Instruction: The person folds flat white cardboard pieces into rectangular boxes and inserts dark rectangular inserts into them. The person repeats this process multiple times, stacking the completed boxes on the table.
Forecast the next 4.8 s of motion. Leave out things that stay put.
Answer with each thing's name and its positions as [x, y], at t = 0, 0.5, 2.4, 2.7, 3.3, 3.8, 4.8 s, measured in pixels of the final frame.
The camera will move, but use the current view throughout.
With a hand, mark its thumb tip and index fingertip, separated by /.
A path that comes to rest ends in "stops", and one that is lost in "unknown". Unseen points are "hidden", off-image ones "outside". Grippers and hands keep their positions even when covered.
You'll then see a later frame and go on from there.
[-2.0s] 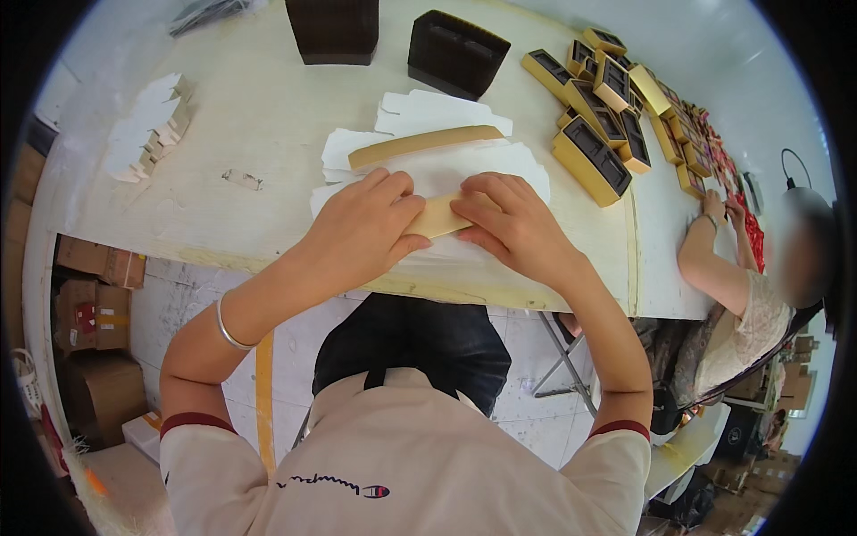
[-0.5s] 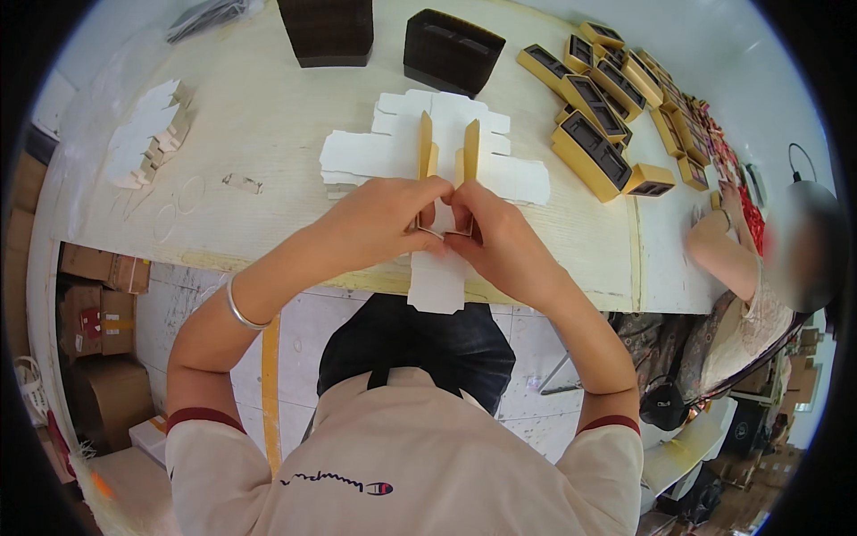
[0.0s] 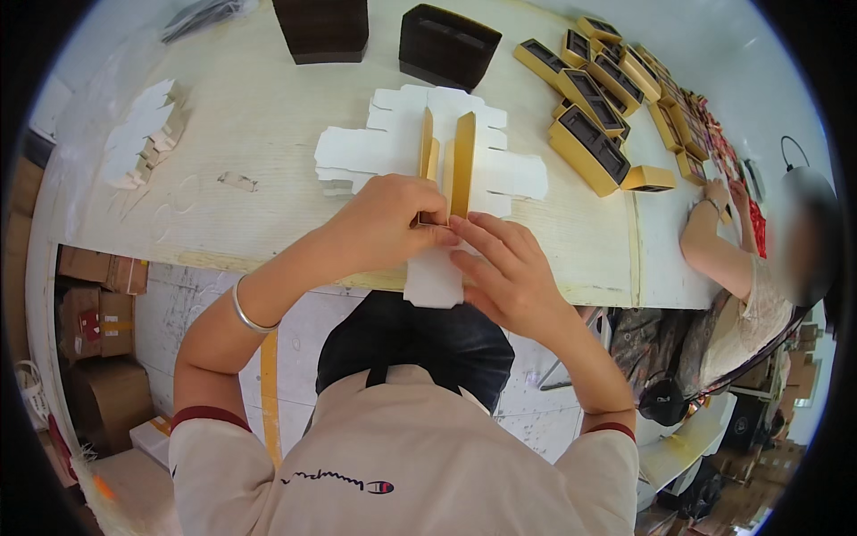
gold and white cardboard box: [443, 188] [443, 179] [440, 208] [448, 205] [446, 203] [425, 196] [445, 183]
left hand: [448, 235]/[429, 229] [437, 222]/[437, 206] [440, 268]/[429, 263] [447, 256]/[451, 234] [439, 282]/[438, 258] [397, 150]/[414, 152] [411, 212]/[416, 152]
right hand: [472, 271]/[459, 247] [452, 238]/[456, 216] [487, 294]/[456, 260] [466, 266]/[468, 246] [470, 274]/[463, 265] [495, 240]/[482, 238] [468, 34]/[480, 34]

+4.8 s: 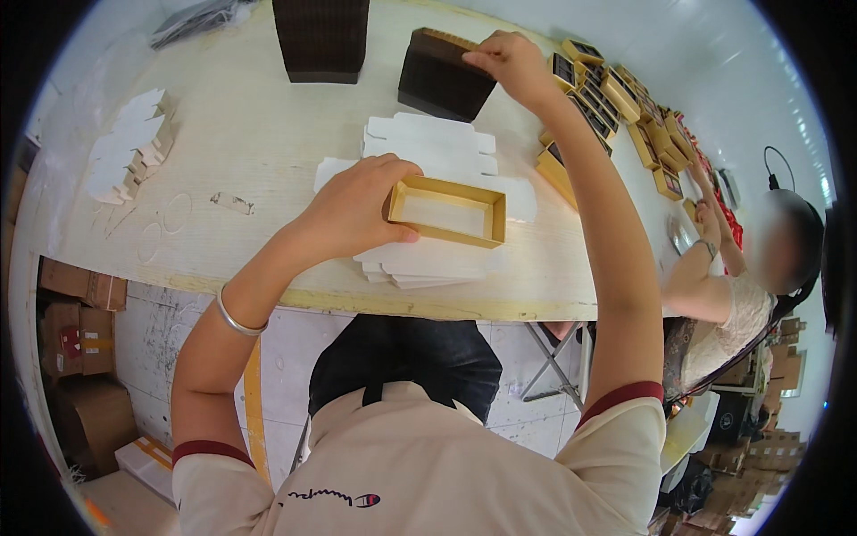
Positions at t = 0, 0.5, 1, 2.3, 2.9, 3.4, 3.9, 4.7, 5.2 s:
gold and white cardboard box: [446, 212] [447, 216] [457, 251] [430, 249] [427, 235] [578, 109] [576, 129] stops
dark plastic tray insert: [453, 46] [530, 227] [464, 228] [438, 234] [436, 223] [585, 100] [583, 123] stops
gold and white cardboard box: hidden hidden hidden hidden hidden [512, 259] [503, 283] [520, 187] [469, 170]
left hand: [408, 238]/[414, 179] [417, 249]/[421, 183] [411, 264]/[426, 196] [433, 280]/[464, 213] [436, 300]/[468, 193] outside unknown
right hand: [465, 60]/[476, 60] [549, 186]/[548, 208] [535, 257]/[521, 215] [504, 259]/[479, 246] [442, 299]/[461, 236] [597, 143]/[612, 110] [461, 273]/[458, 229] [464, 248]/[471, 229] [464, 232]/[463, 229]

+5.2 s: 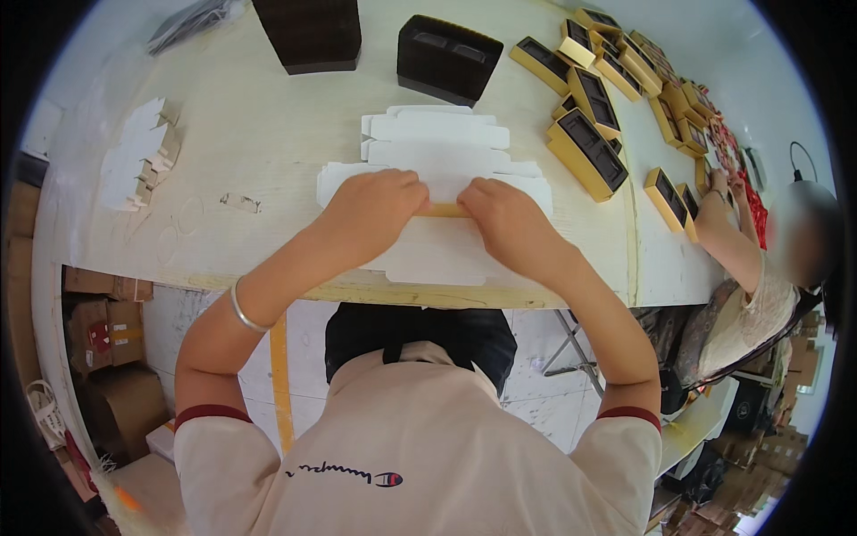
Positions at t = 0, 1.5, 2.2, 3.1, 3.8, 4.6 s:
gold and white cardboard box: [435, 190] [449, 211] [432, 207] [456, 222] [456, 219] [453, 214]
left hand: [416, 212]/[410, 208] [426, 260]/[431, 230] [420, 185]/[416, 160] [407, 261]/[428, 226] [437, 261]/[429, 256] [428, 261]/[427, 254]
right hand: [471, 219]/[471, 216] [456, 227]/[458, 212] [462, 199]/[462, 196] [450, 248]/[457, 219] [463, 298]/[444, 266] [447, 277]/[443, 254]

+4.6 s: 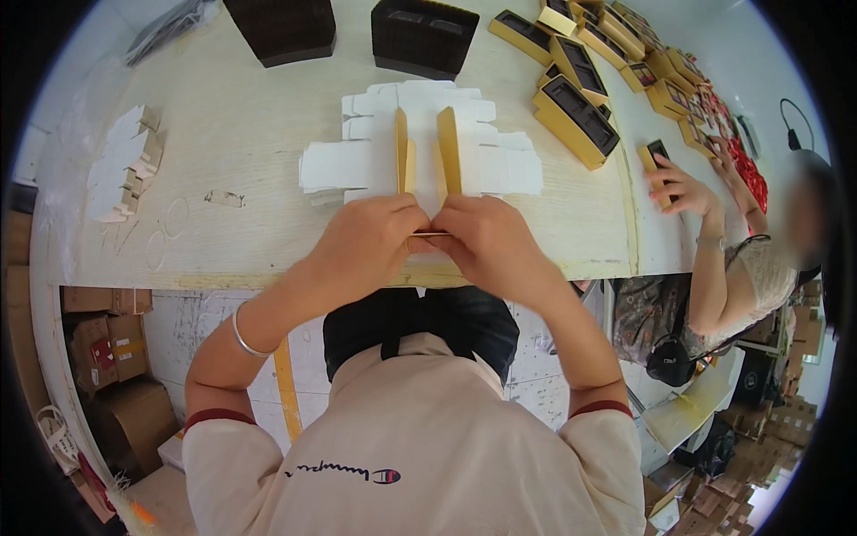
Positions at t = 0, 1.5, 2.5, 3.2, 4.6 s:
gold and white cardboard box: [427, 174] [414, 185] [421, 182] [421, 188] [463, 218]
dark plastic tray insert: [426, 19] [426, 19] [426, 19] [426, 19] [464, 179]
left hand: [417, 240]/[416, 233] [421, 245]/[417, 241] [440, 245]/[432, 229] [418, 142]/[421, 129] [410, 211]/[443, 139]
right hand: [439, 255]/[433, 232] [479, 269]/[455, 237] [445, 248]/[443, 238] [451, 251]/[449, 238] [496, 124]/[505, 132]

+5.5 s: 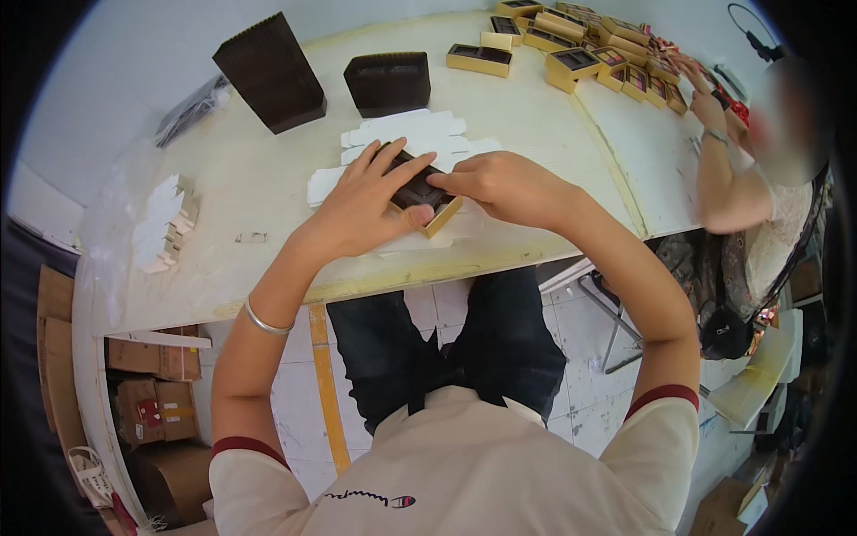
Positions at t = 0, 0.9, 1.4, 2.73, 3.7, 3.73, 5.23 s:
gold and white cardboard box: [418, 198] [440, 131] [493, 83] stops
dark plastic tray insert: [412, 181] [446, 127] [499, 73] stops
gold and white cardboard box: hidden [402, 191] [411, 208] [405, 195] [401, 160] [396, 169] [403, 192]
left hand: [425, 219]/[425, 158] [369, 216]/[351, 157] [388, 262]/[382, 227] [403, 220]/[394, 213] [354, 150]/[369, 142] [348, 151]/[367, 145] [396, 225]/[391, 224]
right hand: [463, 194]/[437, 183] [489, 184]/[481, 146] [456, 254]/[445, 217] [461, 212]/[444, 200] [428, 243]/[408, 187] [444, 243]/[421, 186] [443, 211]/[436, 202]

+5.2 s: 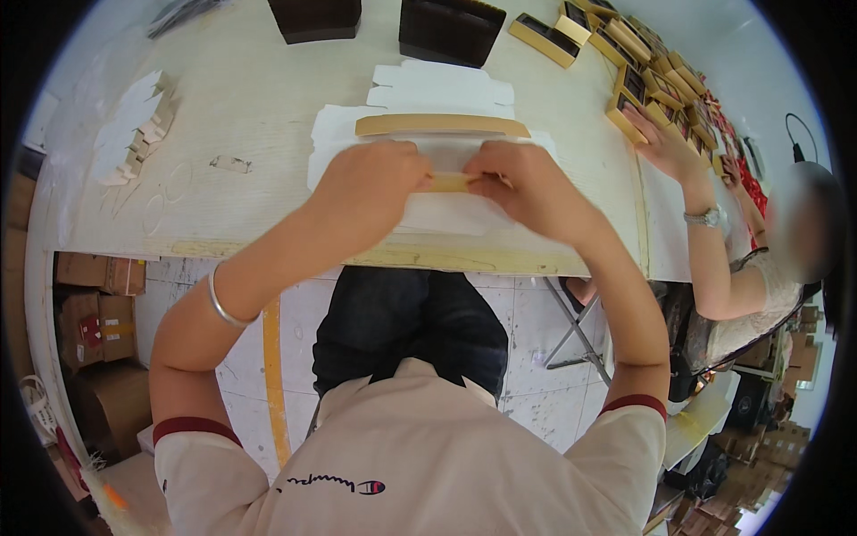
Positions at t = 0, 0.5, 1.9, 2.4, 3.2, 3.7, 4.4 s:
gold and white cardboard box: [435, 154] [437, 167] [439, 162] [442, 158] [440, 152] [446, 180] [446, 166]
left hand: [416, 190]/[409, 186] [400, 149]/[414, 127] [441, 213]/[437, 204] [447, 212]/[440, 197] [428, 198]/[432, 182] [404, 241]/[414, 216] [446, 230]/[437, 221]
right hand: [474, 191]/[469, 178] [463, 193]/[463, 174] [470, 253]/[461, 217] [461, 215]/[460, 203] [477, 221]/[474, 199] [497, 236]/[477, 209] [495, 262]/[475, 226]

